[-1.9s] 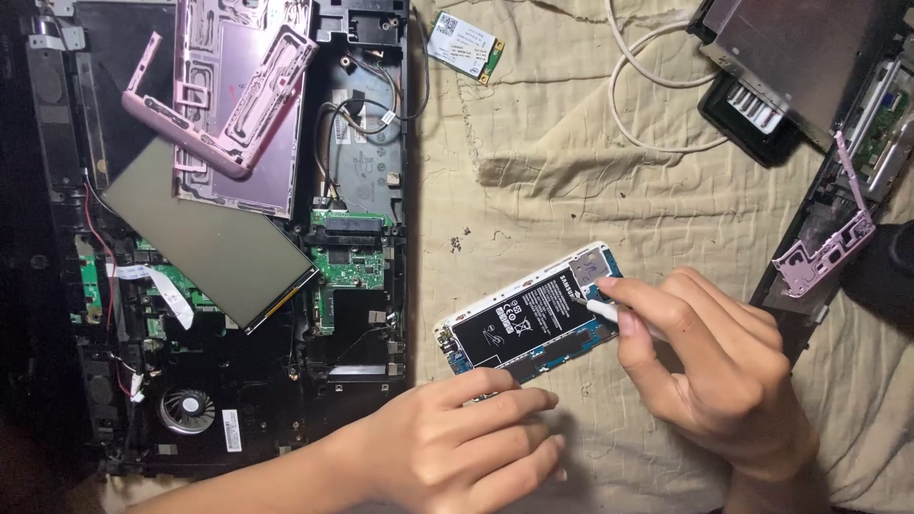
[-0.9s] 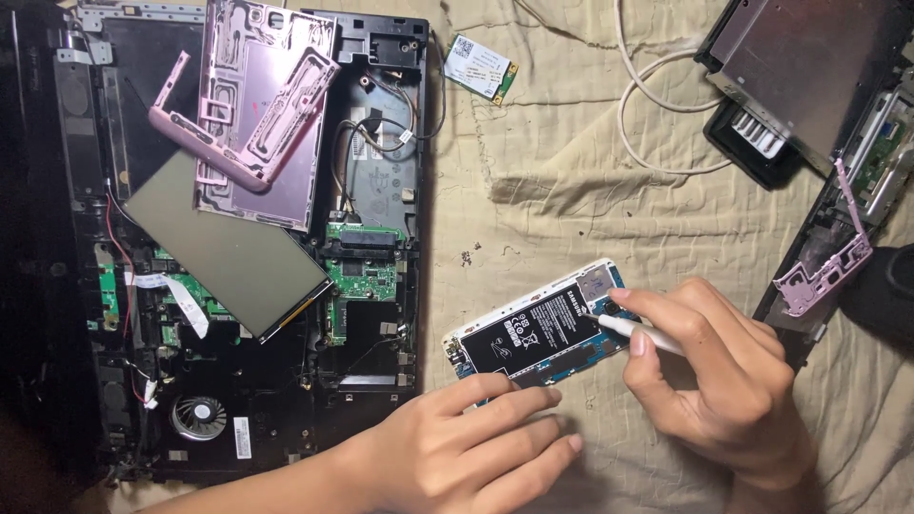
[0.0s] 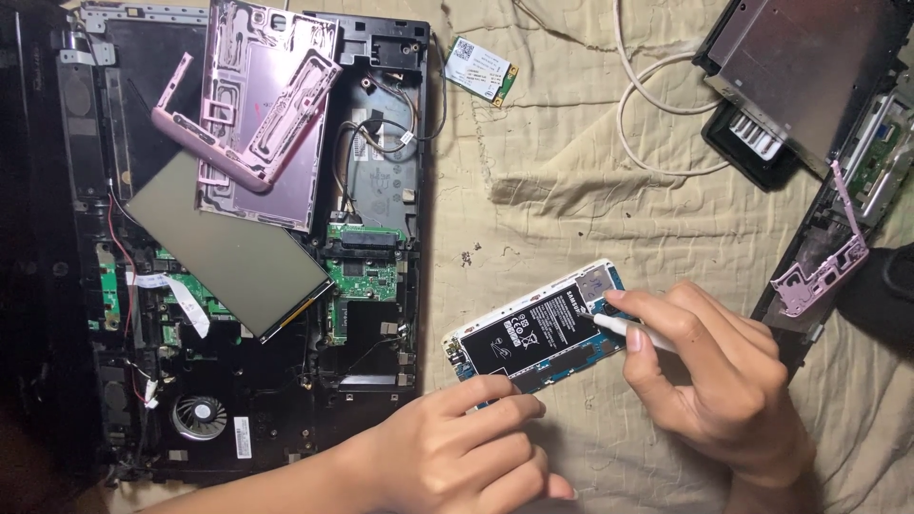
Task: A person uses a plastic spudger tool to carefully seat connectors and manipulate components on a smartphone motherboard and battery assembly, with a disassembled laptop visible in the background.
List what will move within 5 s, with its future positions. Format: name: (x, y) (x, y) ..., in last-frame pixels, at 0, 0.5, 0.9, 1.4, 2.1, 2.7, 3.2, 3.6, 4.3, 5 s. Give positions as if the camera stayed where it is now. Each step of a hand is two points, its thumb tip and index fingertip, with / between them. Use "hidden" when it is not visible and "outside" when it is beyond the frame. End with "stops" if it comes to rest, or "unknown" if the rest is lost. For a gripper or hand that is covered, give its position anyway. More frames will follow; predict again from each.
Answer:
left hand: (575, 486)/(503, 472) (574, 478)/(525, 458) (554, 453)/(555, 448) (555, 452)/(536, 459) (529, 388)/(557, 353) (523, 379)/(555, 340) (533, 380)/(559, 341) (521, 375)/(552, 340) (526, 380)/(560, 341) (528, 381)/(561, 341)

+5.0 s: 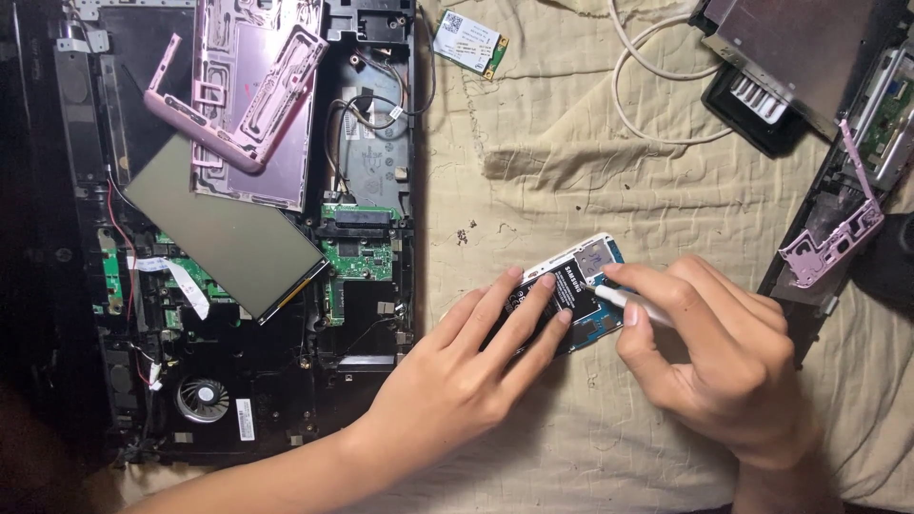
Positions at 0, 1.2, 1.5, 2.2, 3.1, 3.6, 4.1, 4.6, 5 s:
opened Samsung smartphone: (551, 307) (554, 308) (554, 306) (560, 300) (568, 299) (566, 303) (568, 306) (564, 302) (571, 311)
white-handled spudger tool: (636, 304) (650, 292) (660, 285) (675, 295) (680, 300) (737, 241) (685, 289) (677, 274) (686, 273)
left hand: (530, 356)/(563, 315) (527, 353)/(562, 314) (526, 351)/(562, 314) (524, 351)/(563, 311) (549, 363)/(552, 296) (548, 369)/(555, 307) (547, 367)/(560, 311) (550, 368)/(562, 313) (530, 355)/(551, 306)
right hand: (632, 298)/(616, 269) (657, 282)/(639, 261) (658, 273)/(644, 250) (671, 265)/(656, 251) (672, 291)/(659, 247) (705, 234)/(695, 265) (627, 285)/(616, 242) (613, 276)/(620, 252) (619, 276)/(638, 269)

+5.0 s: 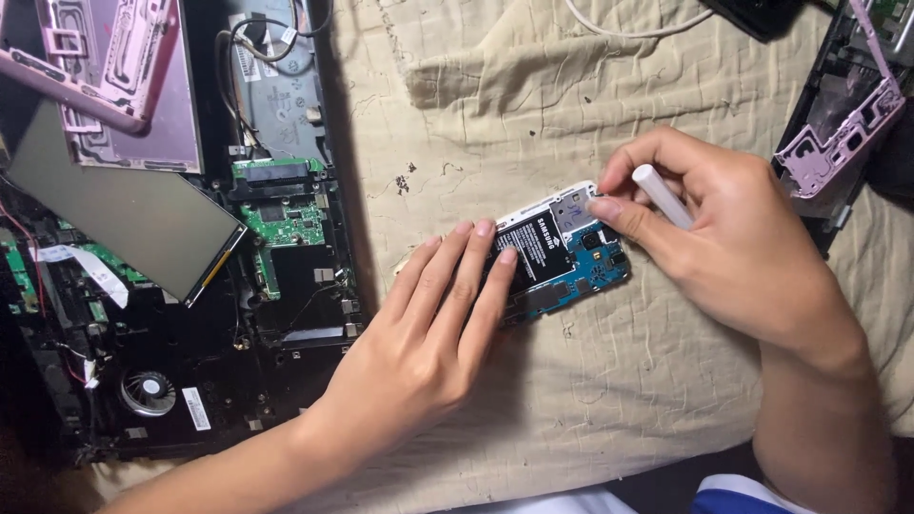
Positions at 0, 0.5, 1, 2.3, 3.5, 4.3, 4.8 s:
opened Samsung smartphone: (536, 257) (535, 259) (533, 262) (508, 273) (494, 268) (502, 261) (510, 255)
white-handled spudger tool: (664, 197) (694, 203) (695, 208) (670, 267) (649, 263) (658, 261) (661, 245)
left hand: (490, 311)/(509, 253) (498, 318)/(510, 261) (502, 325)/(494, 287) (389, 330)/(399, 356) (404, 303)/(362, 256) (460, 345)/(513, 305) (499, 372)/(495, 302)
right hand: (589, 210)/(609, 199) (615, 217)/(615, 149) (638, 214)/(611, 190) (639, 257)/(608, 246) (596, 315)/(578, 207) (600, 281)/(581, 188) (606, 266)/(583, 184)

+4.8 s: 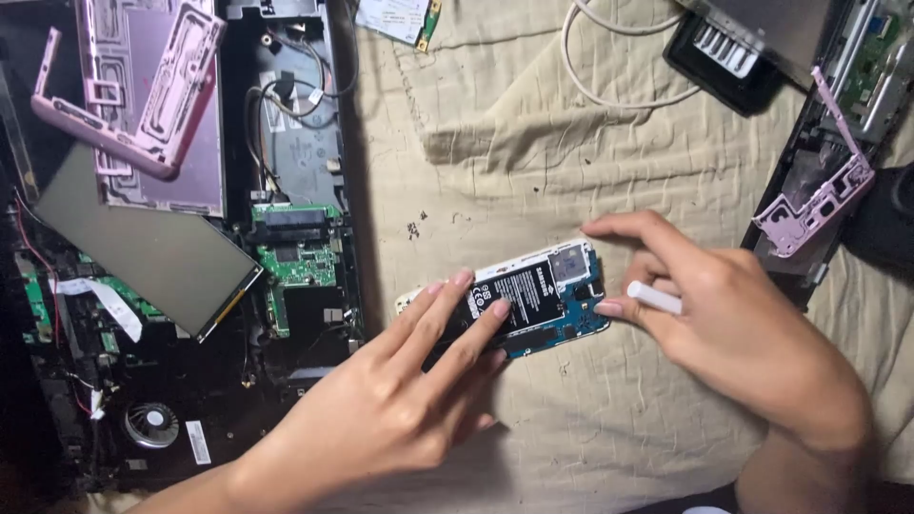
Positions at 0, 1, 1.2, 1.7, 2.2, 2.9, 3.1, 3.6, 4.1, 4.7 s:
opened Samsung smartphone: (514, 301) (518, 318) (517, 334) (490, 318) (472, 379) (467, 394) (466, 376) (459, 384) (476, 360) (456, 281)
white-handled spudger tool: (656, 297) (651, 295) (675, 334) (661, 342) (587, 346) (570, 345) (550, 349) (550, 366) (580, 351) (620, 341)
left hand: (502, 415)/(500, 347) (492, 396)/(501, 336) (497, 401)/(512, 337) (479, 387)/(451, 288) (460, 365)/(464, 324) (434, 330)/(428, 343) (408, 298)/(394, 324) (450, 347)/(449, 341) (410, 307)/(437, 340) (317, 247)/(360, 263)
right hand: (604, 313)/(584, 236) (589, 314)/(620, 307) (604, 347)/(618, 322) (562, 371)/(572, 311) (519, 357)/(521, 359) (512, 359)/(514, 364) (503, 367)/(480, 358) (501, 380)/(487, 385) (528, 359)/(517, 364) (547, 335)/(535, 372)

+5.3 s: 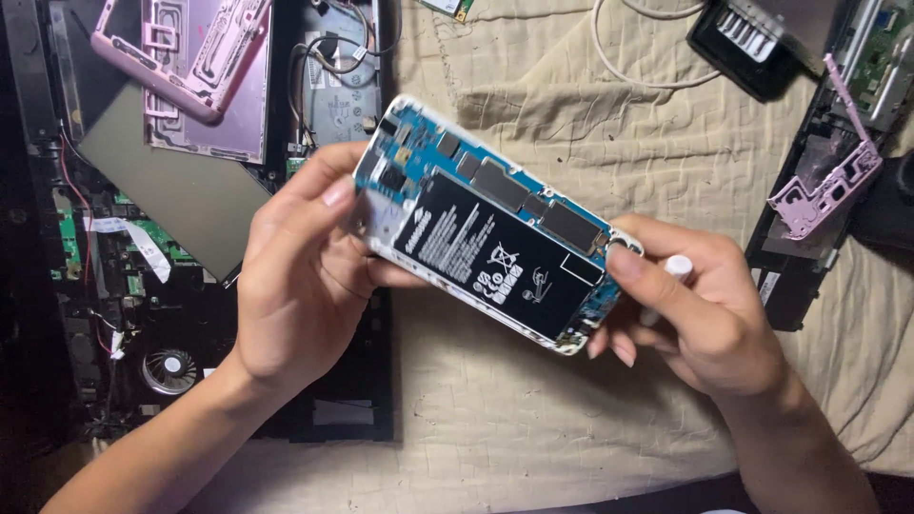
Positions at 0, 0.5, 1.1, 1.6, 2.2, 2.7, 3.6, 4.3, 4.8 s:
opened Samsung smartphone: (493, 226) (574, 248) (570, 239) (558, 230) (561, 224) (561, 224) (561, 224) (554, 230) (553, 221)
white-handled spudger tool: (671, 277) (761, 206) (711, 195) (703, 162) (693, 119) (698, 128) (699, 124) (704, 125) (654, 249)
left hand: (348, 193)/(386, 168) (477, 314)/(452, 203) (490, 317)/(508, 287) (488, 336)/(529, 300) (491, 317)/(540, 275) (486, 318)/(532, 274) (486, 314)/(532, 272) (471, 277)/(504, 242) (526, 274)/(512, 242)
right hand: (613, 255)/(587, 288) (698, 172)/(695, 232) (658, 171)/(654, 194) (677, 66)/(780, 145) (625, 93)/(667, 122) (639, 97)/(692, 119) (657, 85)/(689, 101) (663, 82)/(695, 105) (610, 233)/(645, 222)

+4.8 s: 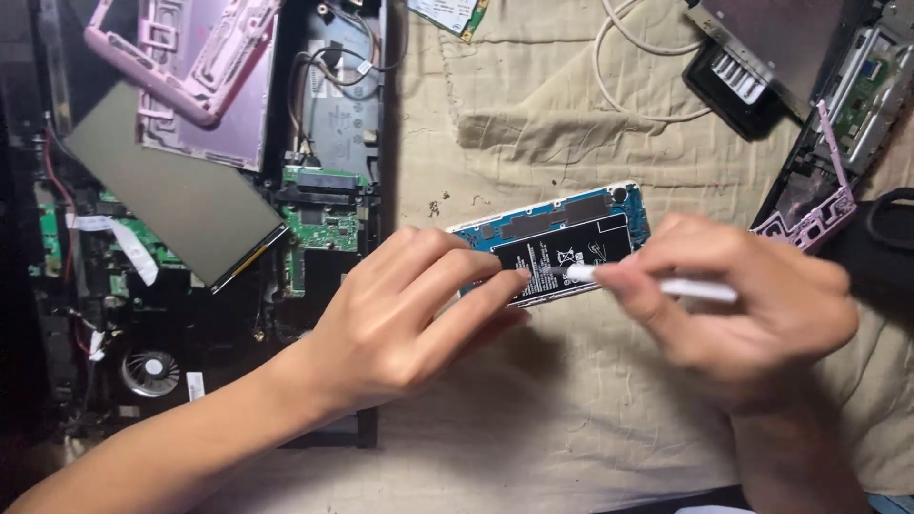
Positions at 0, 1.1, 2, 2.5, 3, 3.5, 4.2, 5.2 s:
white-handled spudger tool: (646, 281) (585, 301) (597, 301) (624, 295) (602, 301) (586, 300) stops
left hand: (523, 299)/(512, 267) (516, 299)/(501, 287) (523, 309)/(508, 290) (492, 303)/(517, 274) (527, 311)/(500, 301) (526, 311)/(497, 301) (516, 300)/(490, 289) (519, 309)/(497, 289)
right hand: (605, 263)/(638, 254) (567, 309)/(598, 289) (587, 303)/(605, 282) (604, 295)/(621, 270) (591, 300)/(603, 277) (562, 300)/(574, 283) (565, 303)/(576, 290) (573, 305)/(579, 288)

